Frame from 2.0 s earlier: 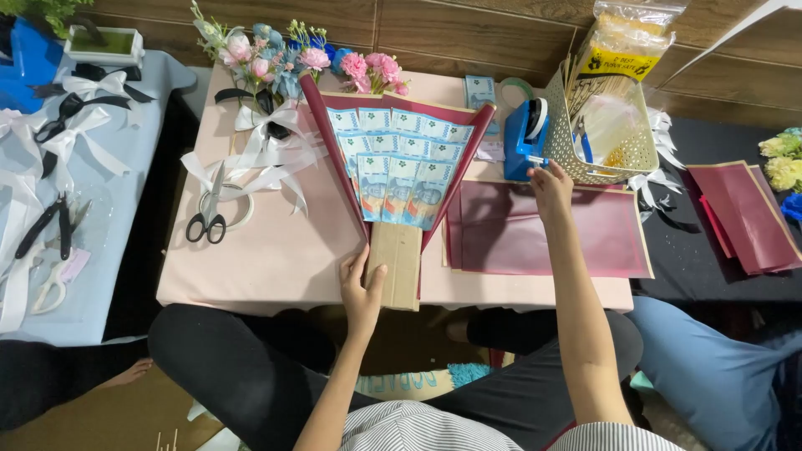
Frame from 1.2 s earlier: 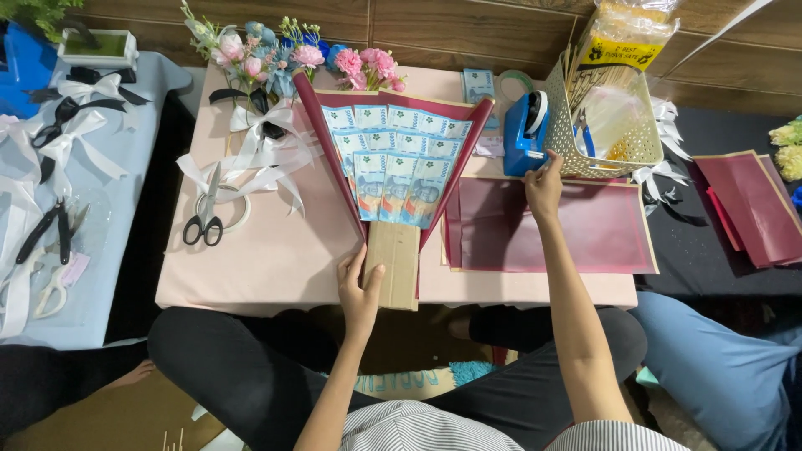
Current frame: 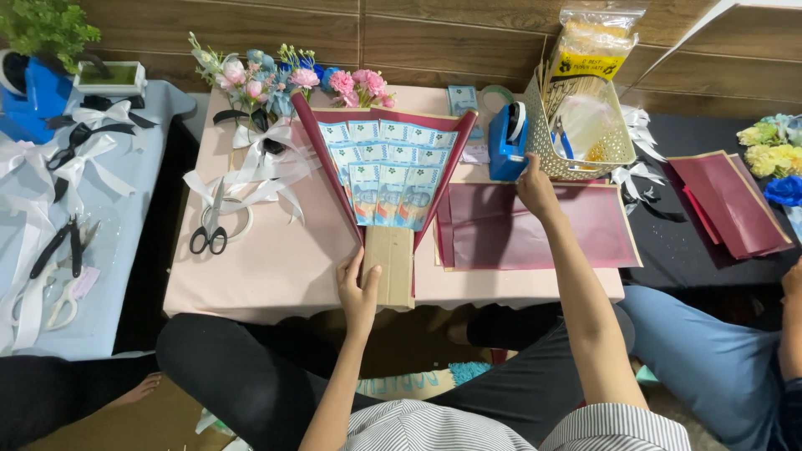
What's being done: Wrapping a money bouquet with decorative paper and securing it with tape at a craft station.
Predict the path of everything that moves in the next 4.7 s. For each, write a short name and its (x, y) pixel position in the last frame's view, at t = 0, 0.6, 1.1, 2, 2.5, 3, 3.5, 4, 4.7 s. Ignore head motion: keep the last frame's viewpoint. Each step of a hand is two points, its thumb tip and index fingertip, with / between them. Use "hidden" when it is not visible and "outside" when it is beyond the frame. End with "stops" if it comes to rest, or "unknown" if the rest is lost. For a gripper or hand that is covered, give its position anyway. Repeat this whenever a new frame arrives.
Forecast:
left hand: (377, 266)/(361, 247) (377, 265)/(361, 247) (369, 268)/(342, 249) (368, 269)/(326, 249) (367, 268)/(324, 248) (365, 267)/(322, 243) (369, 267)/(344, 244) (373, 262)/(360, 245) (374, 261)/(361, 243)
right hand: (521, 180)/(524, 155) (499, 197)/(504, 149) (367, 243)/(351, 197) (350, 255)/(329, 215) (355, 244)/(328, 217) (357, 246)/(331, 218) (362, 249)/(341, 215) (369, 249)/(344, 216) (370, 252)/(361, 210)

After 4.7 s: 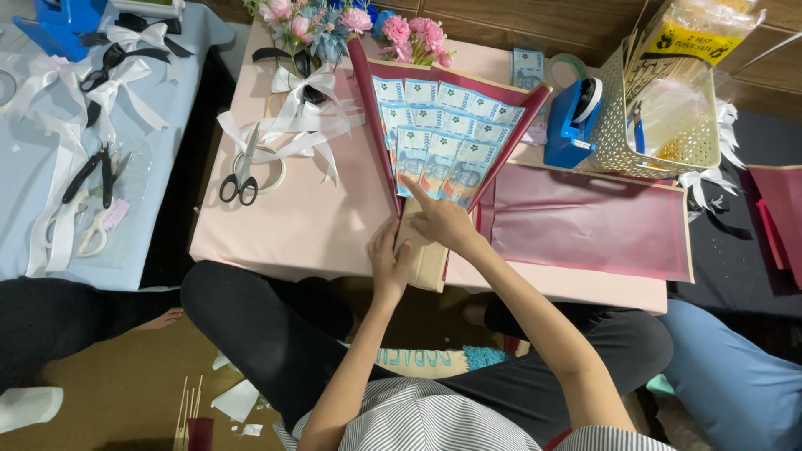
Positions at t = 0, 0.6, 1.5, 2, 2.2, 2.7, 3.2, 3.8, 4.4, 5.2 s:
money bouquet with maroon wrapping and cardboard handle: (439, 159) (439, 161) (437, 168) (446, 148) (445, 141) (425, 139) (423, 142) (419, 143) (438, 133) (452, 128)
left hand: (410, 238)/(398, 215) (399, 226)/(397, 217) (444, 228)/(422, 225) (435, 238)/(427, 219) (435, 238)/(425, 214) (436, 233)/(417, 209) (435, 224)/(417, 203) (433, 218)/(409, 200) (418, 204)/(400, 189) (410, 219)/(409, 192)
right hand: (407, 227)/(403, 180) (418, 227)/(410, 180) (449, 256)/(462, 248) (442, 266)/(456, 229) (442, 267)/(451, 230) (432, 265)/(440, 225) (450, 228)/(455, 201) (451, 217)/(454, 201) (447, 216)/(462, 196) (448, 210)/(471, 189)

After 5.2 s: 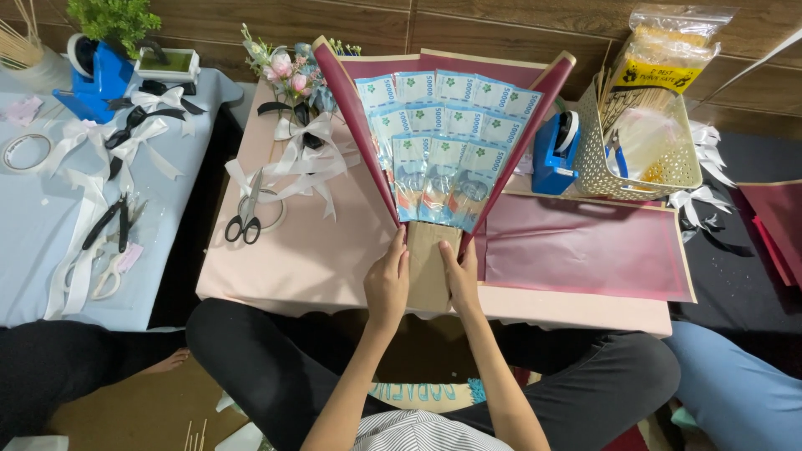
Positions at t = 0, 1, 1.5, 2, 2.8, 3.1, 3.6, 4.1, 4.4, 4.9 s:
money bouquet with maroon wrapping and cardboard handle: (441, 165) (428, 185) (430, 185) (430, 187) (428, 187) stops
left hand: (405, 251)/(403, 225) (405, 255)/(419, 230) (407, 253)/(407, 224) (404, 249)/(406, 225) (405, 249)/(389, 225) (417, 255)/(400, 228) (420, 255)/(403, 233) (416, 255)/(399, 232) stops
right hand: (442, 241)/(465, 220) (440, 243)/(458, 228) (441, 241)/(457, 236) (441, 246)/(455, 242) (439, 245)/(452, 247) (439, 244)/(453, 249) (442, 244)/(464, 239) (458, 258)/(467, 242) (557, 218)/(558, 205) (565, 160)/(569, 165)

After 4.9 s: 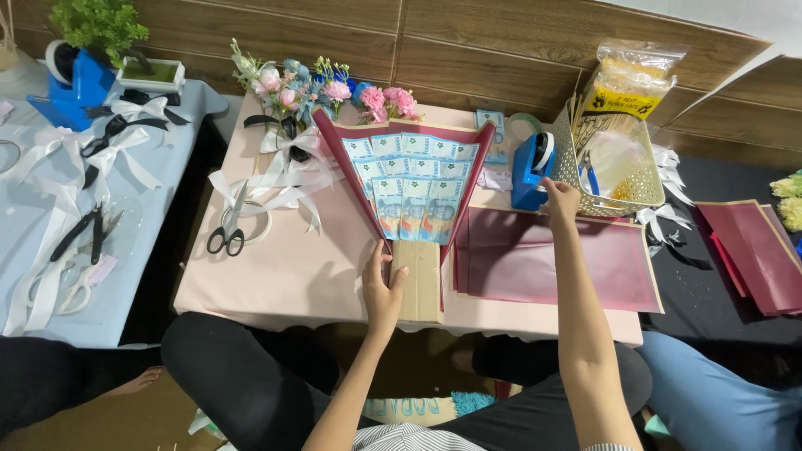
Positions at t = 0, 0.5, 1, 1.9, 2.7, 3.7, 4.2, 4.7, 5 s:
left hand: (403, 269)/(381, 242) (404, 268)/(382, 241) (404, 268)/(381, 243) (404, 266)/(378, 240) (402, 268)/(362, 238) stops
right hand: (542, 178)/(546, 183) (545, 189)/(549, 192) (541, 197)/(542, 204) (489, 238)/(489, 232) (405, 262)/(388, 217) (389, 264)/(382, 213) (390, 261)/(380, 209) stops

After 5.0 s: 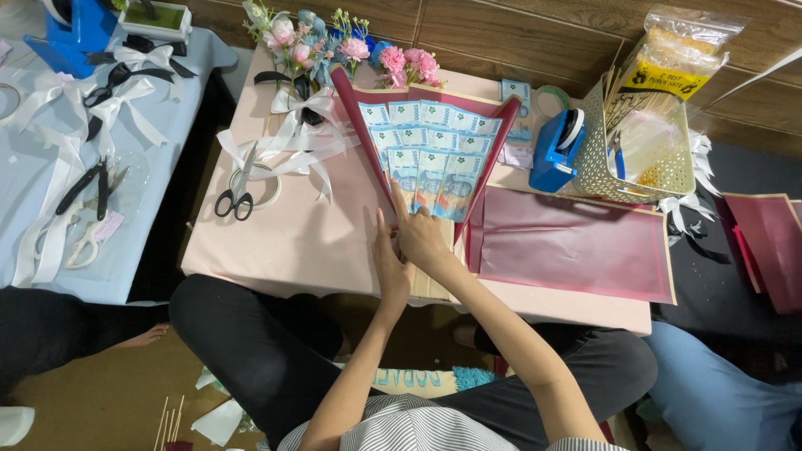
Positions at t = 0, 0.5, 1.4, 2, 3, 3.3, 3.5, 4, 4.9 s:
left hand: (416, 247)/(376, 206) (413, 245)/(379, 206) (412, 246)/(378, 208) (414, 244)/(381, 208) (411, 241)/(375, 205) (410, 242)/(380, 209) (416, 244)/(391, 211) (418, 248)/(417, 218) (421, 262)/(415, 226)
right hand: (404, 230)/(395, 183) (406, 234)/(401, 180) (418, 234)/(394, 191) (412, 227)/(388, 197) (425, 238)/(408, 192) (425, 240)/(406, 190) (426, 238)/(411, 193) (425, 237)/(411, 191) (453, 260)/(471, 247)

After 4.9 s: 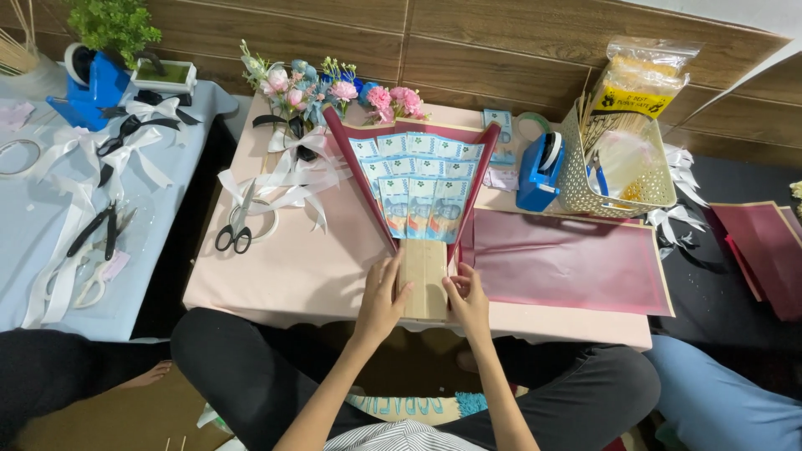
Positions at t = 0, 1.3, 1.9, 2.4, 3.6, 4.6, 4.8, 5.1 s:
money bouquet with maroon wrapping and cardboard handle: (419, 198) (418, 146) (422, 160) (419, 160) (365, 155) (374, 150) stops
maroon wrapping paper sheet with gold edge: (566, 262) (566, 262) (566, 262) (566, 262) (566, 262) (555, 259) (545, 262) (504, 276)
left hand: (411, 283)/(403, 248) (410, 261)/(391, 234) (408, 265)/(386, 251) (411, 271)/(387, 250) (346, 256)/(331, 238) (457, 248)/(457, 236) (432, 235)/(451, 233) (429, 230)/(460, 239)
right hand: (444, 279)/(461, 266) (427, 249)/(429, 228) (429, 244)/(432, 236) (436, 247)/(433, 233) (399, 241)/(409, 231) (504, 267)/(507, 251) (485, 294)/(481, 275) (444, 332)/(433, 322)

